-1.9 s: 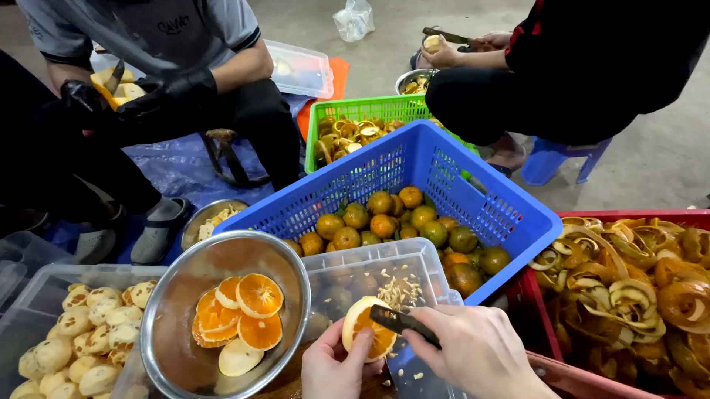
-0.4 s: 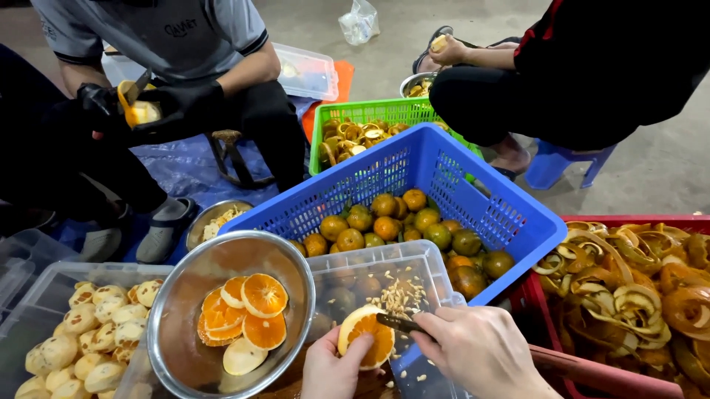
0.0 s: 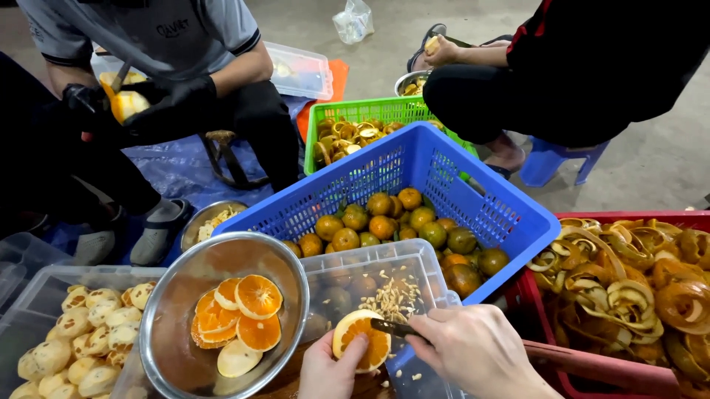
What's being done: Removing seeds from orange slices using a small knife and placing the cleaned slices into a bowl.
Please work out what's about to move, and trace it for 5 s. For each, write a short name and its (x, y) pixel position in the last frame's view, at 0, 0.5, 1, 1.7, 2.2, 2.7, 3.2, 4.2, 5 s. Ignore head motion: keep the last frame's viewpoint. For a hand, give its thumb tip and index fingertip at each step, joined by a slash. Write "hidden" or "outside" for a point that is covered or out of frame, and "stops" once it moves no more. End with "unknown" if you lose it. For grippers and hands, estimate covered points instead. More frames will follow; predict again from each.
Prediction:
peeled orange slice: (362, 340) (364, 337) (369, 336) (371, 320) (367, 316) (381, 326) (370, 323) (364, 331) (364, 326)
knife with dark blade and reddish handle: (406, 330) (414, 327) (419, 325) (407, 350) (410, 364) (435, 334) (428, 307) (409, 326) (404, 331)
left hand: (364, 334)/(368, 337) (365, 332)/(371, 329) (363, 329)/(371, 323) (359, 318)/(368, 312) (356, 318)/(360, 307) (372, 329)/(379, 319) (363, 328)/(349, 306) stops
right hand: (413, 337)/(433, 339) (417, 330)/(423, 326) (422, 329)/(427, 326) (409, 353)/(411, 350) (413, 369)/(422, 369) (418, 342)/(429, 347) (419, 315)/(425, 324) (414, 326)/(426, 333) (413, 334)/(414, 333)

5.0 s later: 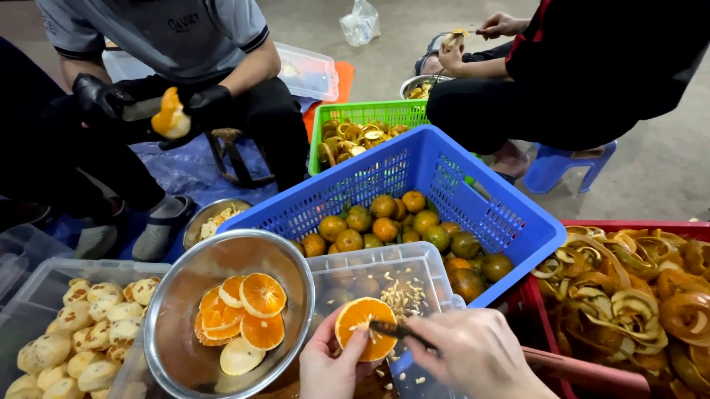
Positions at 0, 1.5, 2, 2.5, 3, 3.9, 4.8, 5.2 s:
knife with dark blade and reddish handle: (407, 334) (414, 326) (414, 334) (411, 329) (419, 321) (414, 328) stops
left hand: (364, 327)/(353, 307) (371, 331)/(359, 314) (374, 332)/(365, 318) (368, 330)/(365, 313) (374, 334)/(366, 312) (369, 330)/(364, 313) (366, 326)/(367, 315) (366, 326)/(372, 314)
right hand: (416, 337)/(417, 336) (417, 331)/(421, 328) (404, 341)/(420, 350) (406, 337)/(424, 348) (420, 324)/(429, 330) (415, 336)/(418, 326) (404, 339)/(419, 352) (407, 340)/(417, 344)

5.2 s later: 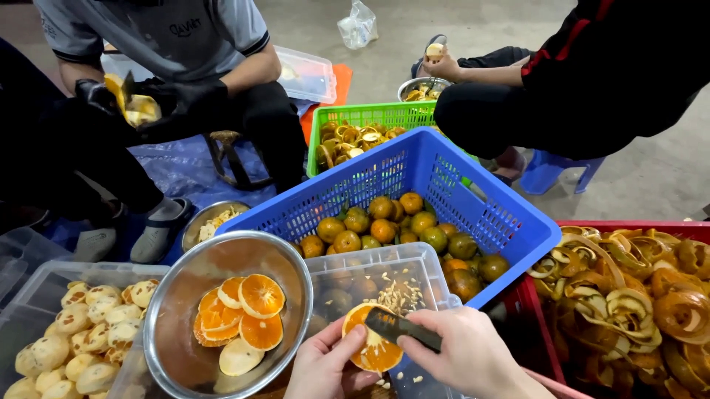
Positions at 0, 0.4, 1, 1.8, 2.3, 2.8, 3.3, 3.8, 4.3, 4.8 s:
peeled orange slice: (372, 338) (377, 342) (375, 343) (362, 322) (366, 323) (368, 323) (367, 325) (364, 324) (362, 320) (362, 328)
knife with dark blade and reddish handle: (409, 330) (414, 319) (407, 316) (416, 318) (412, 320) (412, 320) (410, 323) (412, 329) (407, 344) (411, 322)
left hand: (365, 326)/(370, 314) (369, 328)/(373, 318) (370, 330)/(369, 323) (359, 324)/(354, 315) (370, 329)/(359, 322) (370, 328)/(360, 327) (373, 335)/(366, 324) (363, 325)/(359, 318) (359, 325)/(350, 314) (366, 327)/(355, 311)
right hand: (405, 339)/(415, 343) (413, 325)/(422, 325) (415, 324)/(431, 330) (417, 328)/(432, 330) (415, 331)/(427, 328) (413, 331)/(427, 329) (413, 334)/(419, 322) (409, 334)/(411, 335) (411, 349)/(421, 351) (414, 327)/(418, 320)

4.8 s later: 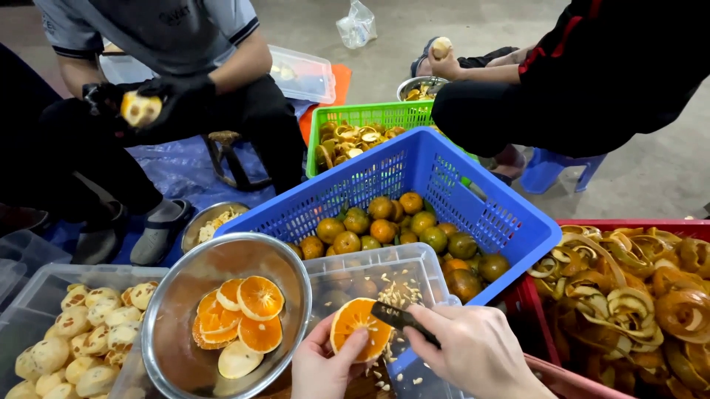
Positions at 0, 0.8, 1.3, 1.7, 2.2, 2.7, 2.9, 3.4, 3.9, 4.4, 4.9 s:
knife with dark blade and reddish handle: (410, 323) (411, 322) (416, 317) (404, 333) (417, 318) (415, 325) (407, 339) (413, 325) stops
left hand: (366, 328)/(355, 312) (357, 323)/(359, 312) (358, 324)/(354, 311) (359, 323)/(355, 312) (353, 323)/(345, 316) (359, 328)/(347, 325) (359, 328)/(349, 323) (362, 327)/(347, 314) (372, 330)/(353, 323) (372, 332)/(358, 321) (374, 336)/(364, 323)
right hand: (413, 328)/(418, 321) (412, 326)/(418, 325) (420, 322)/(433, 329) (409, 335)/(410, 331) (420, 325)/(428, 327) (419, 331)/(434, 337) (410, 345)/(426, 355) (410, 335)/(417, 329) (412, 338)/(415, 322) (408, 336)/(432, 345) (416, 328)/(421, 333)

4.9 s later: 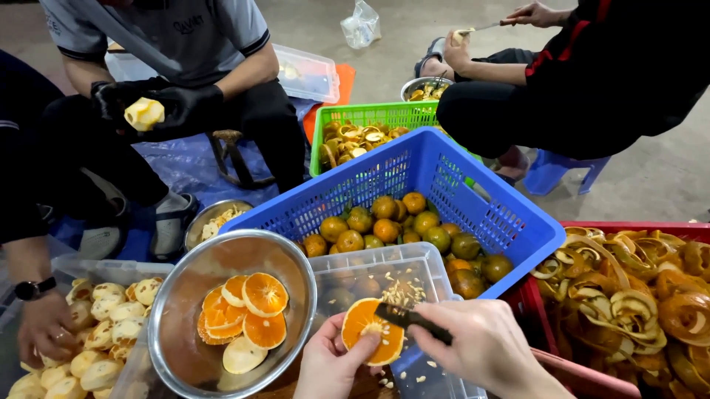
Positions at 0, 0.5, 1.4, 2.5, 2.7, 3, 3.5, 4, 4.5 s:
peeled orange slice: (372, 331) (369, 323) (367, 328) (369, 326) (366, 323) (365, 320) stops
knife with dark blade and reddish handle: (417, 320) (424, 349) (411, 336) (416, 320) (408, 334) (414, 319) (422, 316) (405, 333) (408, 331)
left hand: (378, 333)/(367, 320) (369, 352)/(357, 309) (369, 329)/(358, 315) (363, 325)/(356, 315) (361, 323)/(356, 315) (359, 322)/(354, 311) stops
right hand: (419, 325)/(424, 330) (417, 352)/(425, 354) (411, 336)/(418, 336) (418, 323)/(423, 324) (408, 337)/(417, 340) (417, 323)/(422, 323) (424, 322)/(432, 326) (407, 339)/(412, 336) (409, 337)/(410, 332)

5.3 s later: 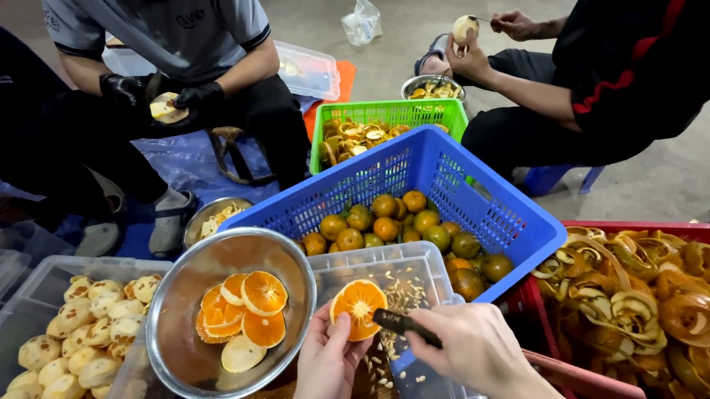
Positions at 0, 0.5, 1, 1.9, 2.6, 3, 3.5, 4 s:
peeled orange slice: (358, 309) (366, 314) (360, 319) (346, 316) (354, 298) (332, 316) (312, 349) (339, 341)
knife with dark blade and reddish handle: (413, 326) (409, 333) (426, 305) (418, 328) (539, 301) (522, 325) (465, 326) (499, 335)
left hand: (345, 315)/(342, 303) (353, 316)/(351, 304) (344, 314)/(347, 305) (337, 317)/(339, 300) (349, 299)/(348, 286) (328, 317)/(326, 305) (303, 350)/(304, 328) (344, 329)/(350, 309)
right hand: (416, 332)/(425, 333) (414, 334)/(423, 336) (424, 310)/(443, 323) (436, 342)/(431, 338) (511, 258)/(517, 275) (498, 261)/(484, 244) (438, 306)/(434, 276) (472, 310)/(463, 296)

